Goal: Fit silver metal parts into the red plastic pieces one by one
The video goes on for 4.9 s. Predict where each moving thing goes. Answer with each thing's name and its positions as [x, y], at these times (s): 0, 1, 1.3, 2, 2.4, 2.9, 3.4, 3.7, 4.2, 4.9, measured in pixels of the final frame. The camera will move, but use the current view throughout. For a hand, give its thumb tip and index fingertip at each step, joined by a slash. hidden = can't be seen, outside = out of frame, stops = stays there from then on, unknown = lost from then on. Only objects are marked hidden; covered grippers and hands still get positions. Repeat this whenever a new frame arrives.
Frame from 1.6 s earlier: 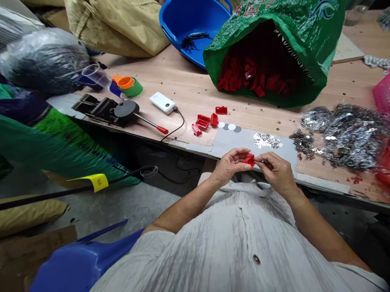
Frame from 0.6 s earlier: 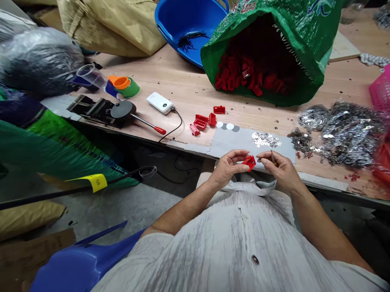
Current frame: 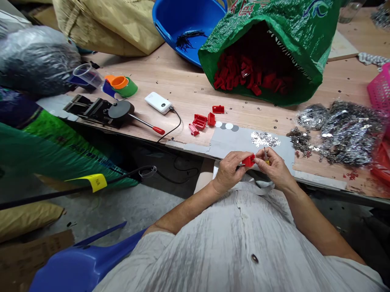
red plastic piece: [248, 161] [248, 165] [248, 166] [250, 171] [241, 159] [238, 159] [242, 155] [246, 156] [247, 157] [242, 153]
small yellow-handled screwdriver: [266, 157] [267, 160] [267, 162] [264, 164] [273, 146] [271, 148] [269, 150] [264, 159] [267, 157] [257, 161]
left hand: [253, 168]/[255, 155] [254, 172]/[252, 162] [256, 173]/[253, 163] [256, 180]/[252, 167] [243, 164]/[239, 154] [242, 163]/[238, 153] [244, 158]/[242, 144] [251, 163]/[249, 148] [247, 159]/[246, 147] [247, 160]/[250, 150]
right hand: [254, 159]/[258, 158] [259, 161]/[258, 160] [255, 165]/[257, 162] [257, 172]/[257, 166] [265, 147]/[264, 147] [263, 144]/[262, 144] [259, 152]/[256, 151] [252, 161]/[255, 156] [257, 159]/[257, 157] [254, 160]/[249, 158]

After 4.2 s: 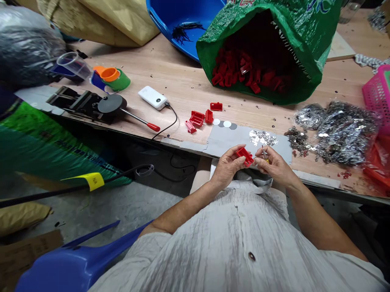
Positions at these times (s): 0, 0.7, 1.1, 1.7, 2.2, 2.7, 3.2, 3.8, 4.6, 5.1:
red plastic piece: [245, 156] [240, 152] [240, 151] [238, 152] [244, 160] [246, 162] [245, 166] [244, 165] [238, 170] hidden
small yellow-handled screwdriver: [266, 157] [255, 160] [255, 160] [256, 156] hidden hidden hidden [258, 165] [298, 157] [304, 154]
left hand: [246, 158]/[245, 146] [245, 158]/[248, 149] [246, 159]/[248, 150] [247, 159]/[244, 150] [241, 151]/[242, 155] [244, 154]/[245, 158] [244, 159]/[245, 163] [242, 158]/[241, 162] [239, 166]/[233, 167] [235, 167]/[233, 166]
right hand: [256, 158]/[256, 156] [252, 159]/[247, 157] [252, 159]/[247, 158] [254, 159]/[250, 156] [252, 164]/[245, 154] [253, 164]/[246, 157] [252, 168]/[244, 164] [250, 169]/[249, 161] [290, 157]/[289, 155] [298, 153]/[299, 154]

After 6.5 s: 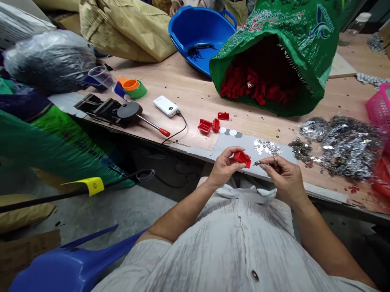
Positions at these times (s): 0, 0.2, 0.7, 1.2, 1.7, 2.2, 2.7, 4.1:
red plastic piece: [242, 159] [245, 162] [248, 167] [251, 168] [252, 173] [252, 176] [254, 180] [251, 165]
small yellow-handled screwdriver: [275, 165] [270, 168] [266, 170] [276, 162] [267, 168] [268, 170] [267, 173] [278, 162]
left hand: [247, 165]/[243, 151] [250, 169]/[246, 157] [252, 172]/[254, 163] [255, 174]/[256, 164] [257, 177]/[258, 169] [258, 180]/[259, 171] [259, 189]/[257, 177] [259, 172]/[253, 160]
right hand: [261, 165]/[260, 164] [260, 166]/[257, 166] [257, 168]/[254, 168] [262, 166]/[261, 165] [256, 171]/[262, 171] [258, 174]/[263, 172] [261, 180]/[262, 177] [266, 162]/[265, 163]

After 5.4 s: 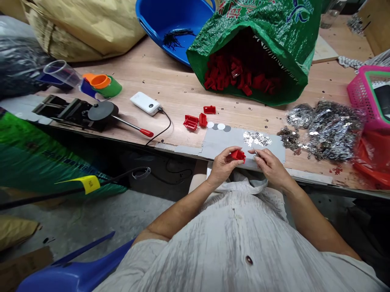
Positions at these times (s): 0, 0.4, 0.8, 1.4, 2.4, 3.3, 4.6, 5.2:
red plastic piece: [238, 156] [236, 154] [237, 155] [234, 155] [239, 178] hidden hidden hidden
red plastic piece: [190, 124] [190, 124] [190, 124] [190, 124] [190, 124] [190, 124] [237, 155] [244, 162]
small yellow-handled screwdriver: [258, 156] [253, 162] [252, 162] [255, 159] [275, 161] [305, 154] [303, 160] [264, 160]
left hand: [244, 162]/[241, 149] [242, 162]/[244, 152] [242, 162]/[244, 153] [240, 155]/[236, 150] [242, 171]/[236, 175] [208, 138]/[207, 134] [246, 168]/[240, 148] [254, 174]/[249, 155]
right hand: [254, 158]/[248, 154] [249, 162]/[245, 160] [249, 162]/[245, 163] [252, 162]/[247, 155] [268, 159]/[264, 157] [296, 154]/[298, 155] [291, 158]/[291, 158] [255, 160]/[252, 159]

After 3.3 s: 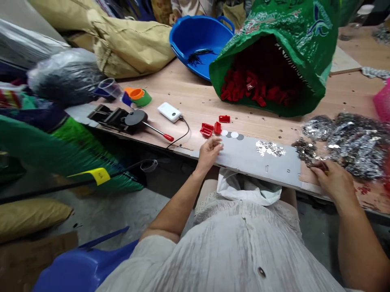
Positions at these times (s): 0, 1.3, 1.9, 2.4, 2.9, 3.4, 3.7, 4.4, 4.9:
red plastic piece: [206, 132] [249, 163] [256, 170] [257, 174] stops
small yellow-handled screwdriver: [323, 167] [321, 173] [277, 170] [273, 175] [274, 177] [278, 175] [276, 172] stops
left hand: [222, 145]/[221, 141] [259, 176]/[252, 156] [266, 183]/[262, 163] [259, 171]/[261, 168] [261, 170]/[263, 169] [259, 168]/[263, 171] [262, 171]/[265, 173] [265, 181]/[265, 167] [266, 180]/[263, 170]
right hand: [313, 167]/[315, 168] [307, 171]/[307, 170] [267, 169]/[265, 168] [267, 173]/[260, 174] [267, 175]/[262, 174] [269, 173]/[263, 172] [265, 174]/[267, 174] stops

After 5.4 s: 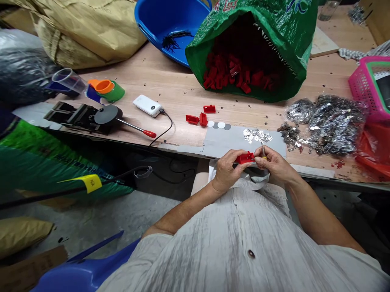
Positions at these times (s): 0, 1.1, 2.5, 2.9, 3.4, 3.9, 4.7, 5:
red plastic piece: [245, 158] [245, 163] [236, 153] [236, 153] [236, 153] [234, 154] [240, 157] [241, 155]
small yellow-handled screwdriver: [264, 154] [261, 158] hidden hidden [246, 159] [250, 156] [258, 158] [259, 158]
left hand: [252, 163]/[248, 154] [252, 167]/[250, 158] [236, 157]/[244, 147] [235, 157]/[244, 146] [237, 158]/[244, 147] [238, 160]/[240, 152] [237, 147]/[240, 153] [245, 157]/[242, 148]
right hand: [255, 158]/[256, 157] [250, 162]/[254, 161] [243, 159]/[237, 158] [244, 159]/[237, 157] [245, 160]/[240, 159] [248, 158]/[243, 156] [247, 161]/[244, 148] [250, 159]/[245, 147]

